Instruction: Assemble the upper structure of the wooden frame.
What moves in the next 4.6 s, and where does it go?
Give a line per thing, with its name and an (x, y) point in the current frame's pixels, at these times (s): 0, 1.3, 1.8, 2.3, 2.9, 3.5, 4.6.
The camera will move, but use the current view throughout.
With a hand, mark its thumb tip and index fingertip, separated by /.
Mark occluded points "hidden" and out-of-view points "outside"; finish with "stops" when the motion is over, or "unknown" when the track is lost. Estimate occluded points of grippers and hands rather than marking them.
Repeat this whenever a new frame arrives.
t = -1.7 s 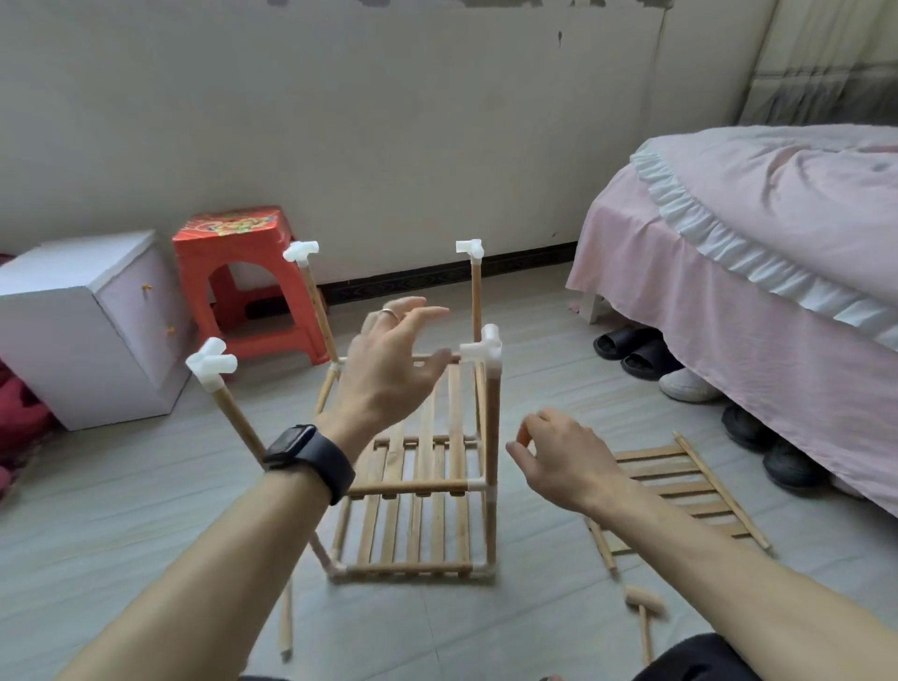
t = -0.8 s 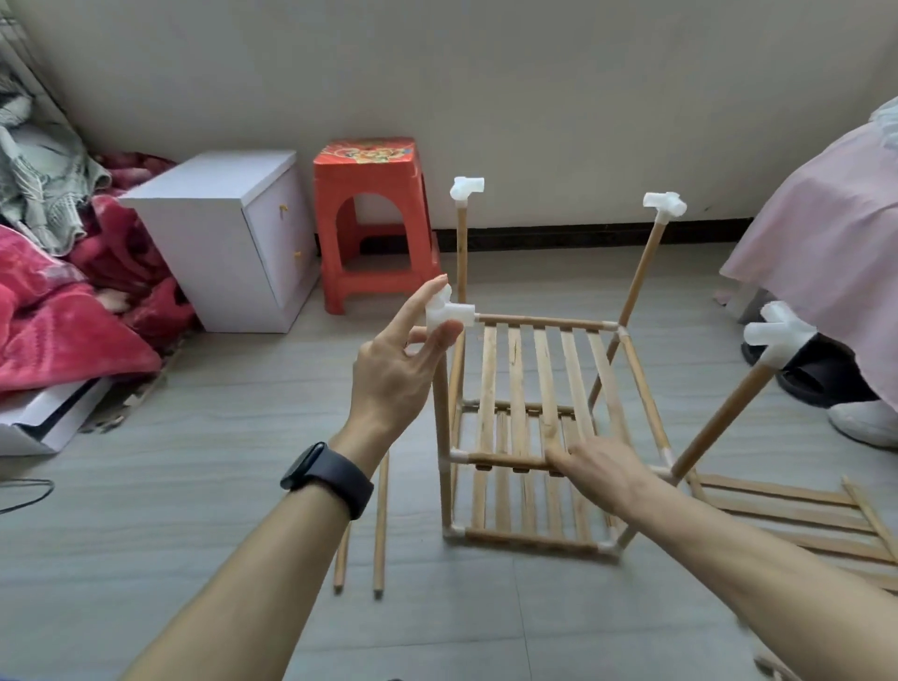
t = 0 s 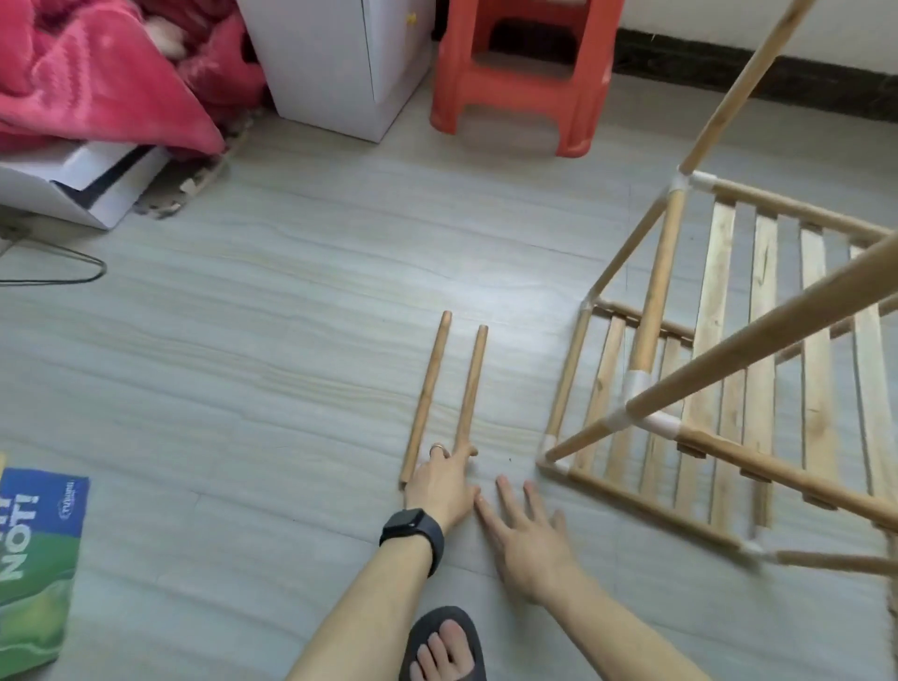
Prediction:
wooden rack frame with white connectors: (751, 365) (859, 398) (829, 398) (807, 402) (831, 421) (794, 408) (788, 401)
wooden rod: (470, 397) hidden outside hidden hidden outside outside
left hand: (474, 481)/(472, 450) outside outside outside outside unknown

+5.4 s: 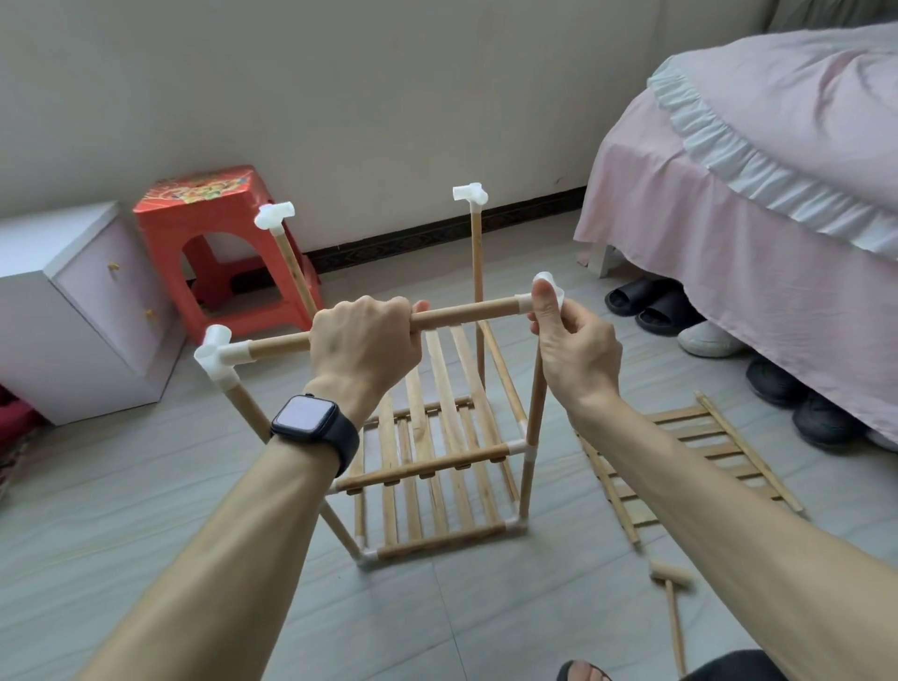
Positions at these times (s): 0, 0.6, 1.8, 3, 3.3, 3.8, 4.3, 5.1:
wooden rack frame with white connectors: (421, 414) (403, 416) (399, 422) (424, 417) (439, 400) (450, 389) (445, 425) (443, 431)
wooden rod: (386, 327) (401, 327) (414, 327) (539, 284) (557, 256) (561, 224) (531, 211) (520, 201)
left hand: (421, 297)/(388, 337) (244, 266)/(231, 266) (245, 314)/(258, 341) (315, 282)/(296, 253) (270, 291)/(244, 254) (274, 300)/(287, 323) (367, 321)/(372, 368) (283, 282)/(280, 274)
right hand: (547, 279)/(531, 321) (547, 276)/(524, 300) (550, 256)/(539, 291) (411, 392)/(447, 323) (502, 355)/(502, 300) (556, 304)/(583, 286) (542, 390)/(569, 373) (480, 361)/(517, 304)

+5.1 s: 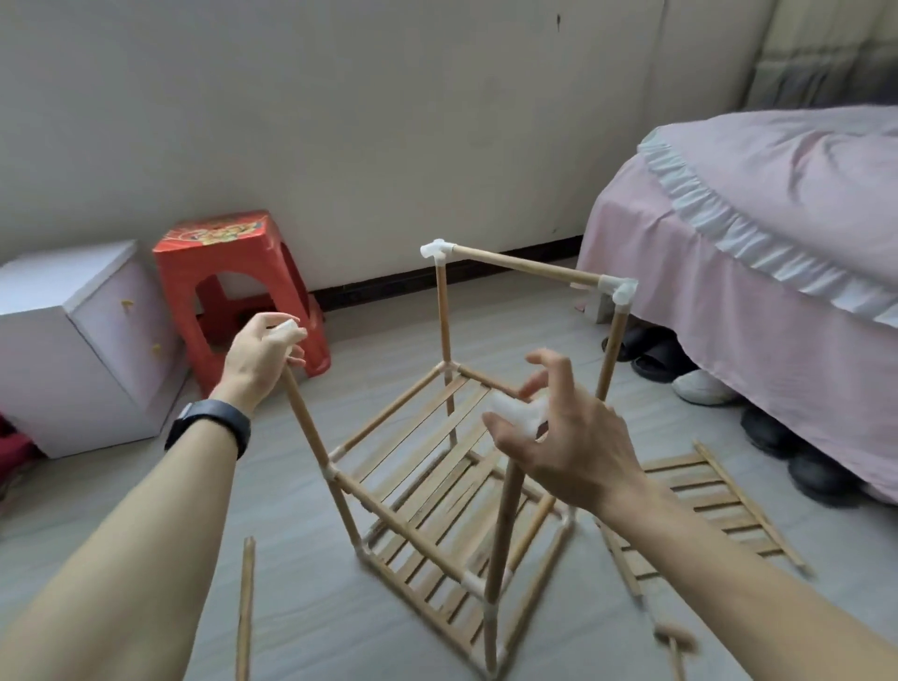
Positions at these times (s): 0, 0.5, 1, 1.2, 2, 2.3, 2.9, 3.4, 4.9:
wooden rack frame with white connectors: (452, 477) (414, 463) (405, 461) (407, 458) stops
wooden rod: (526, 265) (359, 264) (349, 274) (352, 271) (365, 267) (360, 261) (366, 257) (366, 256) hidden
left hand: (303, 329)/(299, 321) (248, 403)/(266, 421) (263, 397)/(274, 414) (267, 392)/(275, 413) (268, 381)/(286, 396) (249, 364)/(269, 385) (257, 380)/(275, 383) (266, 383)/(269, 388) outside
right hand: (490, 414)/(524, 360) (562, 342)/(571, 356) (534, 360)/(542, 373) (522, 358)/(524, 378) (522, 386)/(526, 410) (509, 386)/(525, 375) (517, 345)/(529, 328) (500, 331)/(535, 318) outside/(341, 679)

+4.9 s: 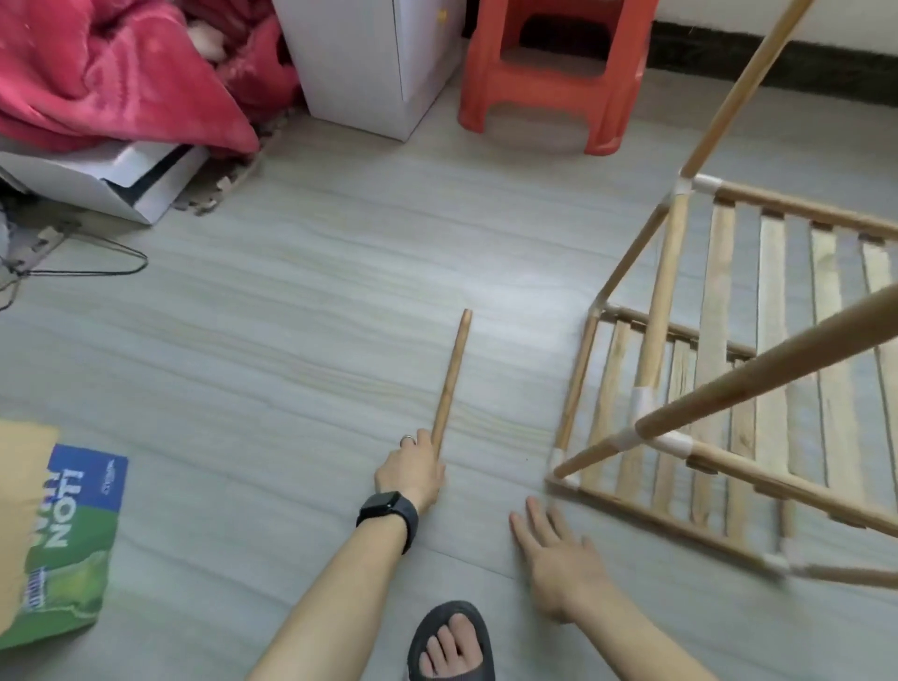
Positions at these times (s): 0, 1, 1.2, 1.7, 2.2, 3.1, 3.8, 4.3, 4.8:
wooden rack frame with white connectors: (758, 351) (758, 351) (758, 351) (770, 369) (770, 362) (793, 391) (849, 417) (882, 434) outside
wooden rod: (450, 386) hidden hidden hidden hidden hidden outside outside outside

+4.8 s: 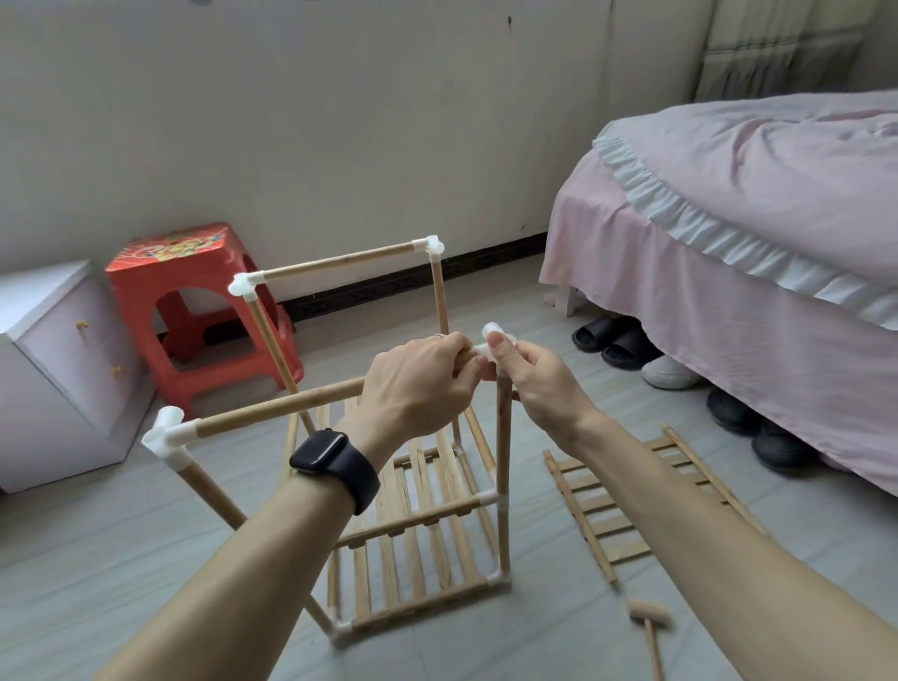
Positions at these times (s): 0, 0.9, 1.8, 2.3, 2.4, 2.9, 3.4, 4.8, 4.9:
wooden rack frame with white connectors: (400, 470) (402, 469) (409, 464) (406, 468) (408, 471) (414, 470) (386, 457) stops
wooden rod: (338, 261) (343, 260) (374, 253) stops
slatted wooden shelf panel: (645, 498) (645, 498) (645, 498) (645, 498) (645, 498) (645, 498) (653, 493) (659, 416) (654, 366)
left hand: (483, 350)/(465, 360) (515, 326)/(479, 358) (515, 348)/(494, 351) (496, 346)/(475, 344) (495, 348)/(475, 349) (499, 341)/(482, 333) (539, 546)/(551, 499) (670, 428)/(630, 452) (681, 396)/(641, 408)
right hand: (492, 329)/(470, 357) (476, 411)/(478, 429) (476, 402)/(495, 434) (460, 415)/(486, 437) (460, 415)/(486, 438) (468, 407)/(487, 441) (590, 578)/(609, 575) (670, 490)/(683, 522) (666, 460)/(683, 489)

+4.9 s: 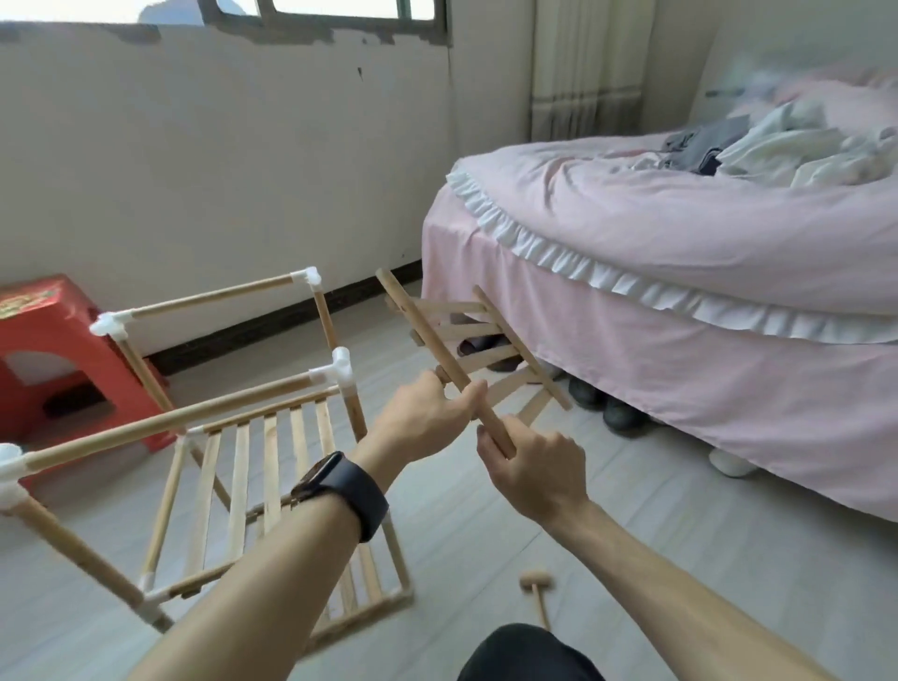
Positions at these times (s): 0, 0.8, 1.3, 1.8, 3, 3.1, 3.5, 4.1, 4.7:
wooden rack frame with white connectors: (253, 484) (253, 484) (253, 484) (253, 484) (240, 531) (243, 528) (246, 526) (251, 526) (251, 520)
wooden rod: (210, 296) (210, 296) hidden hidden (125, 313) (136, 316) (131, 321) (134, 322) (120, 321)
wooden rod: (171, 420) (171, 420) (171, 420) (171, 420) (176, 437) (178, 439) (185, 441) (189, 442) (208, 439)
slatted wooden shelf panel: (477, 358) (123, 203) (117, 231) (154, 241) (105, 290) (118, 302) (133, 310) (148, 346) (157, 361)
left hand: (484, 376)/(465, 393) outside outside outside/(31, 392) outside outside outside/(17, 435) outside/(15, 450) (7, 463)/(35, 467)
right hand: (487, 430)/(505, 451) (286, 313)/(323, 270) (308, 266)/(325, 309) (301, 280)/(315, 320) (292, 311)/(284, 322) (298, 318)/(290, 325) (308, 322)/(297, 334) (305, 335)/(315, 350) (312, 330)/(344, 353)

